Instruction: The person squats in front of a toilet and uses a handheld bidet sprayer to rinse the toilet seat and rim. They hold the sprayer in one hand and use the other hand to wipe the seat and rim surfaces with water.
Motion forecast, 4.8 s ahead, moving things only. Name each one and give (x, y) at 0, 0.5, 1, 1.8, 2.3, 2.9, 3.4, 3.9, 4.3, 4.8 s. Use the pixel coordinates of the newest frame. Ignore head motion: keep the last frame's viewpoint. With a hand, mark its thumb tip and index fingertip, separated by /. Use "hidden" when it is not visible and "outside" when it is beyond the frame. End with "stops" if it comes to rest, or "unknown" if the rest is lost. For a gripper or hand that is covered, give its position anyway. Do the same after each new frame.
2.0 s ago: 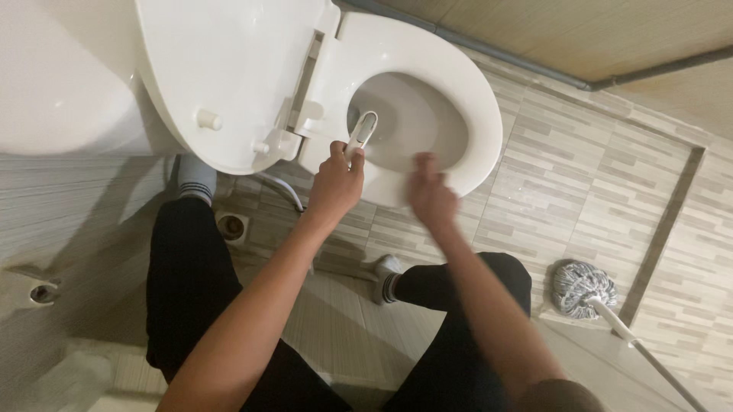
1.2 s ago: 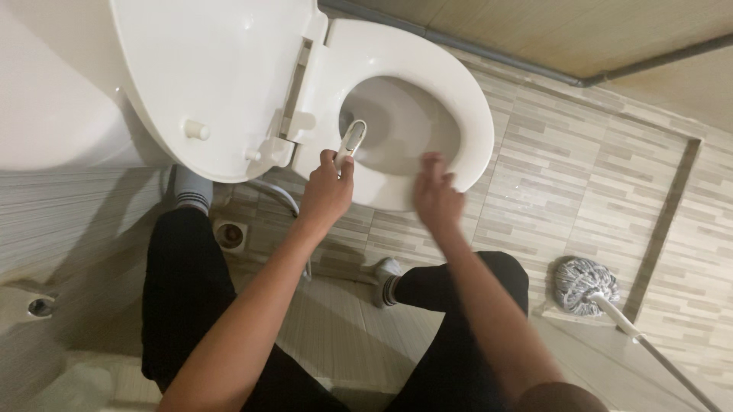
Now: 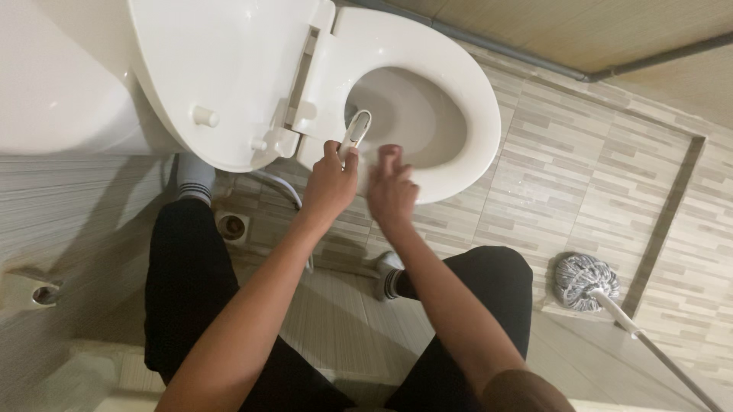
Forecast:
white handheld bidet sprayer: (356, 132) (356, 135) (356, 132) (357, 134) (358, 135) (360, 135) (361, 135) (363, 136) (361, 132) (374, 131)
small pink sponge: (389, 153) (467, 157) (378, 154) (390, 158) (466, 150) (439, 155) (430, 149) (452, 152) (399, 153) (449, 157)
left hand: (354, 151)/(340, 148) (354, 154)/(339, 151) (354, 151)/(339, 150) (355, 154)/(340, 151) (356, 154)/(343, 152) (359, 153)/(347, 152) (361, 154)/(346, 152) (361, 155)/(346, 150) (358, 151)/(343, 149) (360, 141)/(360, 140)
right hand: (372, 165)/(391, 148) (450, 170)/(478, 149) (367, 172)/(383, 151) (379, 178)/(397, 152) (450, 164)/(476, 143) (428, 169)/(450, 146) (417, 161)/(433, 139) (441, 165)/(456, 142) (387, 171)/(398, 150) (435, 176)/(462, 154)

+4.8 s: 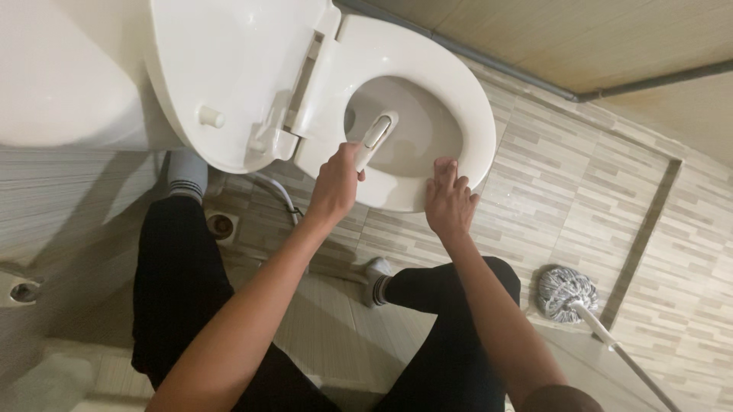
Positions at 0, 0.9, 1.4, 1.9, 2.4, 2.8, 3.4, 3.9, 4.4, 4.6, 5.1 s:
small pink sponge: (444, 166) (421, 173) (403, 173) (400, 170) (400, 169) (399, 169) (400, 167) (463, 160) (426, 173) (471, 155) (446, 173)
left hand: (360, 146)/(360, 146) (374, 142)/(365, 156) (373, 141)/(364, 155) (373, 141)/(364, 155) (373, 140)/(364, 151) (375, 141)/(364, 154) (370, 143)/(359, 161) (368, 140)/(356, 162) stops
right hand: (430, 184)/(457, 163) (409, 190)/(432, 167) (390, 190)/(414, 168) (387, 189)/(410, 166) (386, 187)/(410, 165) (386, 187)/(409, 165) (386, 185)/(410, 162) (444, 174)/(468, 154) (415, 187)/(433, 164) (456, 172)/(480, 149) (436, 185)/(448, 162)

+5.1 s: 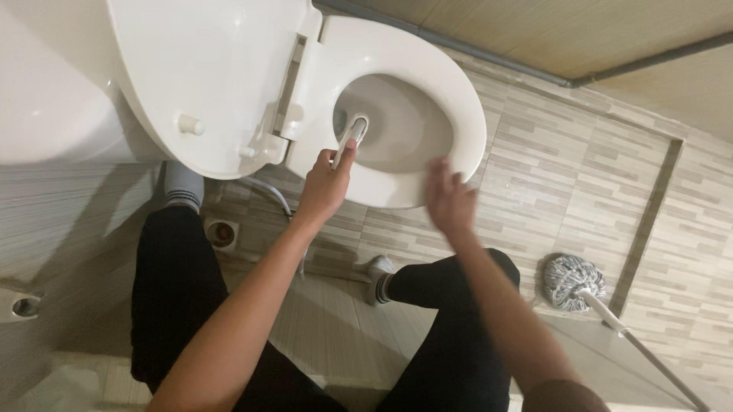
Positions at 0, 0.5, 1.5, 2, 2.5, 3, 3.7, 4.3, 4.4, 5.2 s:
white handheld bidet sprayer: (352, 137) (351, 136) (350, 140) (347, 135) (357, 129) (351, 123) (352, 126) (311, 91) (305, 89) (289, 108)
small pink sponge: (438, 167) (359, 173) (414, 169) (376, 167) (433, 162) (431, 162) (472, 141) (446, 49) (417, 30) (380, 152)
left hand: (353, 142)/(343, 163) (351, 140)/(342, 160) (353, 144)/(344, 166) (351, 139)/(339, 158) (355, 137)/(353, 167) (351, 134)/(356, 146) (353, 135)/(353, 155) (310, 104)/(318, 112) (305, 98)/(314, 111) (285, 113)/(292, 137)
right hand: (429, 180)/(439, 156) (351, 197)/(367, 169) (403, 181)/(424, 162) (367, 183)/(387, 162) (421, 178)/(445, 157) (416, 176)/(440, 158) (455, 157)/(480, 136) (427, 70)/(456, 49) (402, 49)/(430, 27) (371, 170)/(387, 142)

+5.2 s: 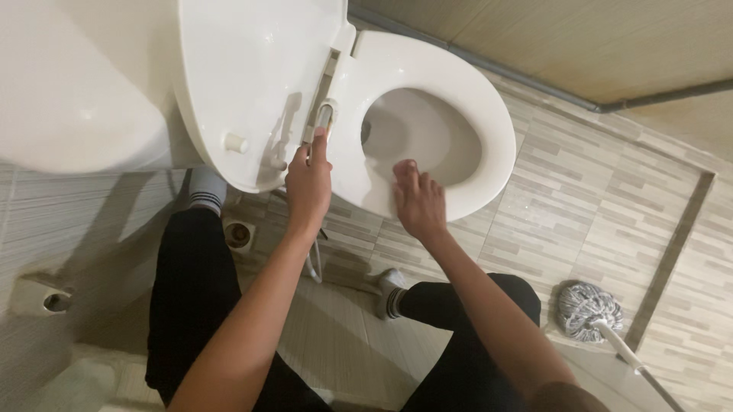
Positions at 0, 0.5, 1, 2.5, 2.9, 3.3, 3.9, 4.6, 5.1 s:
white handheld bidet sprayer: (322, 126) (326, 118) (340, 125) (353, 140) (353, 142) (359, 149) (363, 146) (369, 148) (380, 157)
small pink sponge: (404, 169) (348, 98) (454, 75) (409, 175) (402, 180) (462, 163) (459, 181) (442, 189) (398, 191)
left hand: (320, 131)/(322, 152) (324, 123)/(333, 152) (339, 131)/(339, 152) (354, 143)/(344, 164) (354, 146)/(345, 168) (362, 154)/(349, 175) (366, 152)/(355, 178) (372, 155)/(358, 177) (385, 159)/(365, 185)
right hand: (394, 186)/(412, 160) (336, 131)/(358, 93) (442, 99)/(467, 77) (392, 190)/(416, 169) (394, 198)/(407, 173) (448, 174)/(461, 156) (446, 191)/(469, 172) (431, 201)/(447, 182) (387, 210)/(409, 186)

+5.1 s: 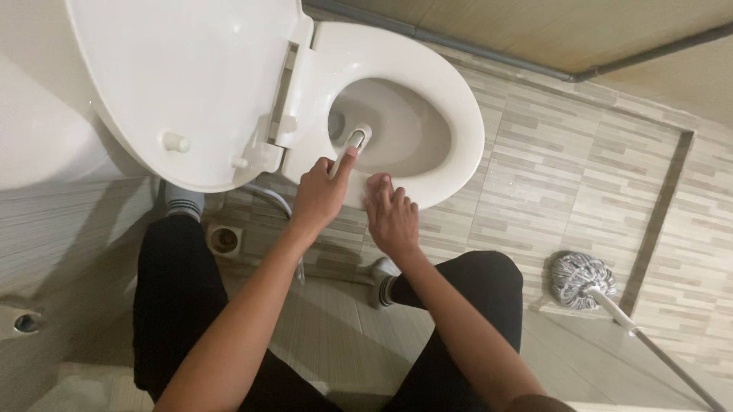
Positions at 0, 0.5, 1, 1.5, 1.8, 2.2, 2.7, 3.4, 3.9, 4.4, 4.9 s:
white handheld bidet sprayer: (352, 148) (350, 144) (344, 135) (343, 134) (360, 143) (363, 144) (352, 133) (377, 158) (369, 150) (328, 135) (291, 124)
small pink sponge: (378, 182) (433, 161) (389, 171) (386, 169) (426, 172) (445, 165) (445, 167) (411, 175) (414, 178) (447, 171) (330, 150)
left hand: (355, 149)/(340, 177) (353, 148)/(342, 178) (342, 145)/(342, 161) (341, 141)/(339, 170) (352, 145)/(352, 171) (358, 147)/(360, 171) (349, 141)/(352, 163) (377, 164)/(368, 189) (370, 155)/(363, 175) (328, 137)/(329, 166) (290, 122)/(279, 144)
right hand: (368, 202)/(388, 176) (421, 174)/(444, 154) (382, 189)/(403, 165) (375, 184)/(396, 165) (414, 185)/(437, 162) (427, 181)/(456, 164) (429, 180)/(457, 162) (401, 187)/(424, 167) (401, 188)/(423, 167) (434, 181)/(456, 160) (321, 169)/(343, 144)

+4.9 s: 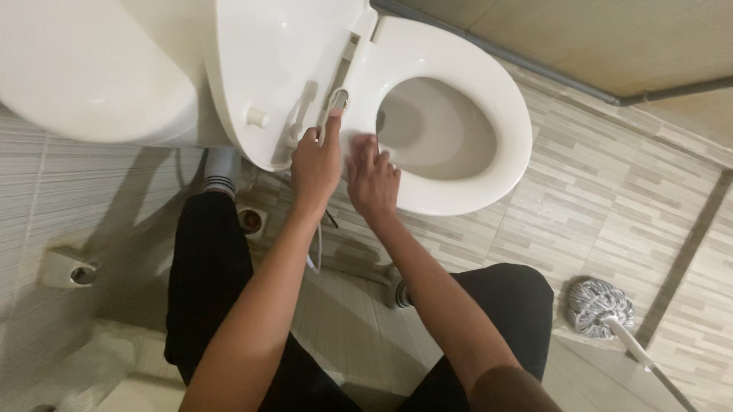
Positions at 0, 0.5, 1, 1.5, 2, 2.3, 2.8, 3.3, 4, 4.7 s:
white handheld bidet sprayer: (334, 112) (314, 102) (333, 99) (340, 107) (347, 112) (378, 124) (387, 118) (385, 117) (389, 123) (383, 115)
small pink sponge: (363, 143) (341, 127) (395, 18) (504, 134) (387, 156) (438, 168) (438, 167) (385, 164) (400, 168) (432, 173)
left hand: (337, 109)/(317, 131) (311, 102)/(315, 130) (336, 99)/(338, 128) (343, 107)/(341, 140) (349, 113)/(348, 147) (375, 128)/(378, 146) (387, 126)/(381, 160) (382, 124)/(387, 141) (384, 130)/(387, 146) (380, 125)/(377, 154)
right hand: (352, 161)/(376, 138) (333, 150)/(357, 122) (382, 41)/(407, 14) (486, 146)/(518, 129) (380, 172)/(398, 153) (426, 183)/(447, 166) (425, 183)/(448, 166) (373, 185)/(391, 165) (389, 185)/(409, 163) (416, 189)/(444, 172)

